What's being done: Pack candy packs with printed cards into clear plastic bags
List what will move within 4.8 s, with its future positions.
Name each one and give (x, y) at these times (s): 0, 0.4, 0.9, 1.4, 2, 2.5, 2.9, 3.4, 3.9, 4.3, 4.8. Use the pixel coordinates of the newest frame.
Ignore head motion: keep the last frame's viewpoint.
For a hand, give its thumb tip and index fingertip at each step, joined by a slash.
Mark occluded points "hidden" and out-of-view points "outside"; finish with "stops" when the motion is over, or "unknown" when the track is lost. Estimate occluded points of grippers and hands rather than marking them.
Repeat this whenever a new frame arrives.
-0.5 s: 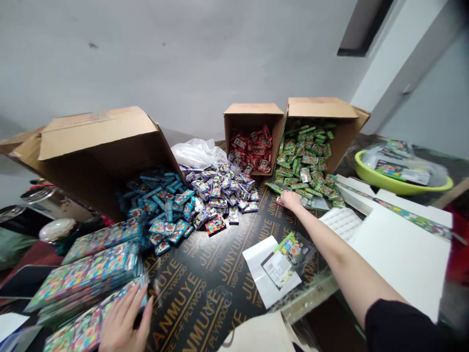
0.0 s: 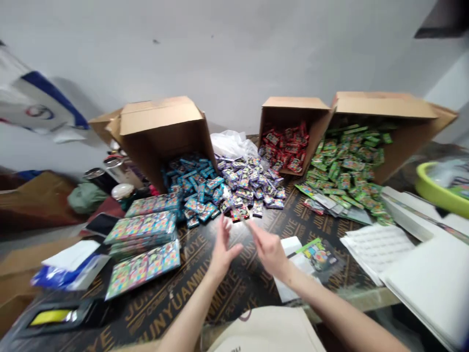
clear bag with green printed card: (237, 233) (230, 256) (224, 278) (229, 270) (243, 276) (237, 279) (237, 280) (237, 282) (209, 262) (209, 268) (207, 279)
blue candy pack: hidden hidden hidden hidden hidden hidden hidden hidden hidden (204, 216) (225, 244)
blue candy pack: hidden hidden hidden hidden hidden hidden hidden hidden hidden (195, 211) (213, 225)
left hand: (239, 244)/(225, 219) (229, 253)/(242, 248) (231, 264)/(238, 253) (224, 253)/(221, 269) (241, 266)/(243, 258) (227, 250)/(228, 243) (231, 250)/(228, 249) (229, 260)/(228, 263) (189, 281)/(179, 277) (204, 273)/(203, 269) (223, 240)/(226, 246)
right hand: (257, 240)/(248, 222) (237, 234)/(240, 214) (238, 264)/(227, 232) (231, 241)/(230, 241) (250, 224)/(243, 231) (243, 241)/(240, 239) (242, 245)/(241, 245) (250, 271)/(247, 244) (222, 227)/(222, 214) (207, 221)/(206, 210) (230, 240)/(224, 223)

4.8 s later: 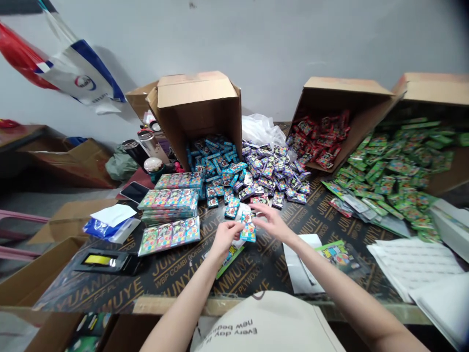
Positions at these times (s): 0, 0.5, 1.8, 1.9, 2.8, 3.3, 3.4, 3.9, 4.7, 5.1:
clear bag with green printed card: (228, 256) (233, 246) (226, 263) (227, 263) (230, 253) (231, 253) (231, 253) (228, 260) (249, 249) (269, 247)
blue candy pack: (248, 228) (266, 222) hidden hidden hidden hidden hidden hidden hidden hidden
purple candy pack: (278, 199) (278, 199) (277, 207) (276, 212) (267, 235) (255, 241) hidden hidden hidden hidden
red candy pack: (259, 200) (259, 200) (259, 200) (259, 208) (260, 208) (260, 208) (259, 208) (267, 236) (280, 246) hidden
left hand: (246, 223)/(247, 229) (248, 253)/(244, 219) (250, 273)/(254, 253) (249, 272)/(256, 249) (251, 257)/(240, 220) (253, 258)/(241, 221) (254, 260)/(243, 222) (264, 235)/(265, 241) (257, 261)/(255, 223) (273, 255)/(267, 220)
right hand: (253, 224)/(248, 208) (266, 238)/(268, 211) (280, 216)/(269, 198) (284, 223)/(267, 206) (269, 256)/(261, 221) (258, 242)/(254, 221) (259, 222)/(260, 205) (268, 220)/(262, 220) (281, 264)/(273, 231) (298, 252)/(300, 223)

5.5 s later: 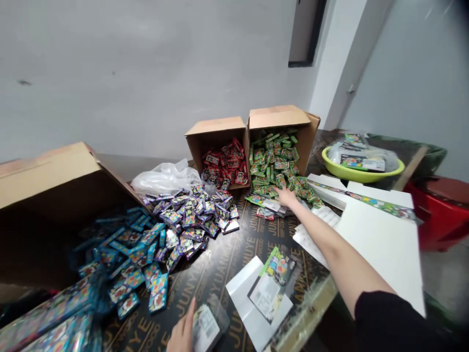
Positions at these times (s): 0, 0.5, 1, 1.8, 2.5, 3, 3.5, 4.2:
clear bag with green printed card: (199, 332) (191, 343) outside outside outside outside stops
green candy pack: hidden (270, 194) (191, 246) (214, 303) hidden hidden hidden hidden
green candy pack: hidden hidden (201, 257) (199, 266) stops
white label sheet: (256, 301) (256, 301) (256, 301) (256, 301) (256, 301) (248, 300) (230, 305) (236, 317)
left hand: (199, 348)/(191, 301) outside/(195, 302) (186, 244)/(188, 242) outside/(187, 313) outside/(177, 316) (223, 285)/(234, 282) (212, 296)/(207, 295) (231, 311)/(227, 320)
right hand: (280, 200)/(275, 187) (271, 199)/(266, 190) (202, 249)/(196, 239) (224, 319)/(209, 293) (227, 305)/(221, 269) (250, 279)/(250, 286) (238, 276)/(225, 270) (235, 309)/(239, 300)

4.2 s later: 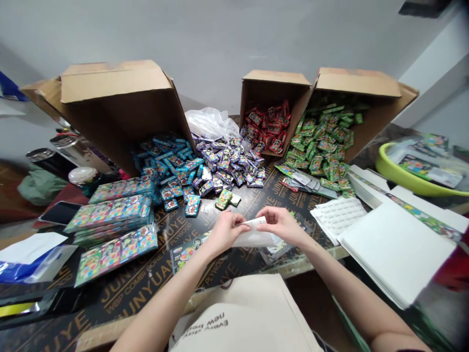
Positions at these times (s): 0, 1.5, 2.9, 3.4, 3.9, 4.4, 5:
clear bag with green printed card: (195, 251) (195, 251) (195, 251) (195, 251) (198, 248) (222, 245) (227, 248)
white label sheet: (254, 233) (252, 240) (245, 225) (272, 244) stops
clear bag with green printed card: (283, 240) (283, 240) (293, 222) (281, 225) (285, 229) stops
left hand: (253, 228)/(247, 232) (247, 226)/(244, 231) (228, 217)/(228, 218) (245, 215)/(244, 207) (227, 238)/(221, 207) (208, 220)/(214, 217) (224, 220)/(223, 219)
right hand: (257, 227)/(260, 224) (260, 219)/(254, 213) (302, 203)/(300, 189) (279, 208)/(278, 194) (238, 219)/(249, 198) (229, 211)/(238, 199) (239, 213)/(246, 197)

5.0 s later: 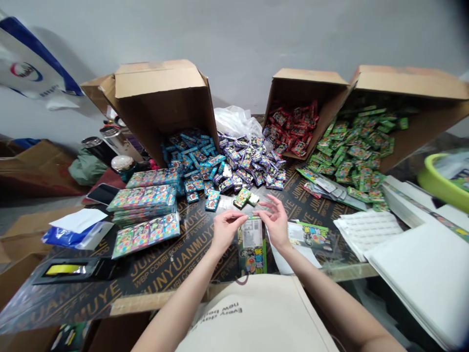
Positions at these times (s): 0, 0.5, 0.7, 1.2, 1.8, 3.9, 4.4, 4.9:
clear bag with green printed card: (252, 245) (253, 245) (254, 246) (258, 246) (255, 246) hidden (233, 260) (233, 254)
left hand: (247, 218)/(245, 217) (248, 221)/(245, 217) (250, 219)/(247, 217) (253, 224)/(256, 222) (248, 225)/(252, 225) (235, 236)/(235, 224) (243, 242)/(244, 239) (231, 228)/(233, 226)
right hand: (262, 212)/(269, 197) (262, 216)/(270, 194) (261, 215)/(269, 191) (267, 221)/(279, 199) (267, 207)/(277, 177) unknown

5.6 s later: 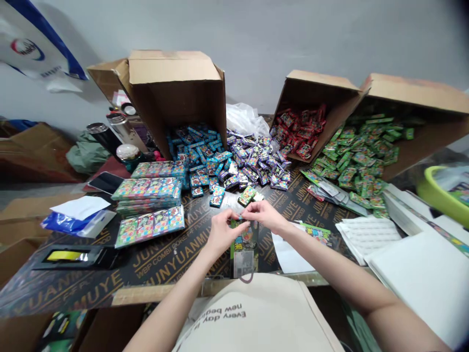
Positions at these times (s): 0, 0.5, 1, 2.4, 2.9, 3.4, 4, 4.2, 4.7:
clear bag with green printed card: (244, 248) (213, 230) (146, 219) (150, 221) stops
clear bag with green printed card: hidden hidden hidden hidden hidden (219, 199) (236, 242) (237, 243) (243, 232)
left hand: (243, 223)/(239, 222) (209, 237)/(214, 223) (171, 231)/(173, 217) (236, 250)/(232, 228) (233, 251)/(230, 230) (233, 207)/(234, 195) (243, 230)/(252, 221) (246, 233)/(252, 224) (238, 223)/(236, 236)
right hand: (242, 216)/(244, 218) (256, 202)/(255, 199) (246, 203)/(249, 187) unknown

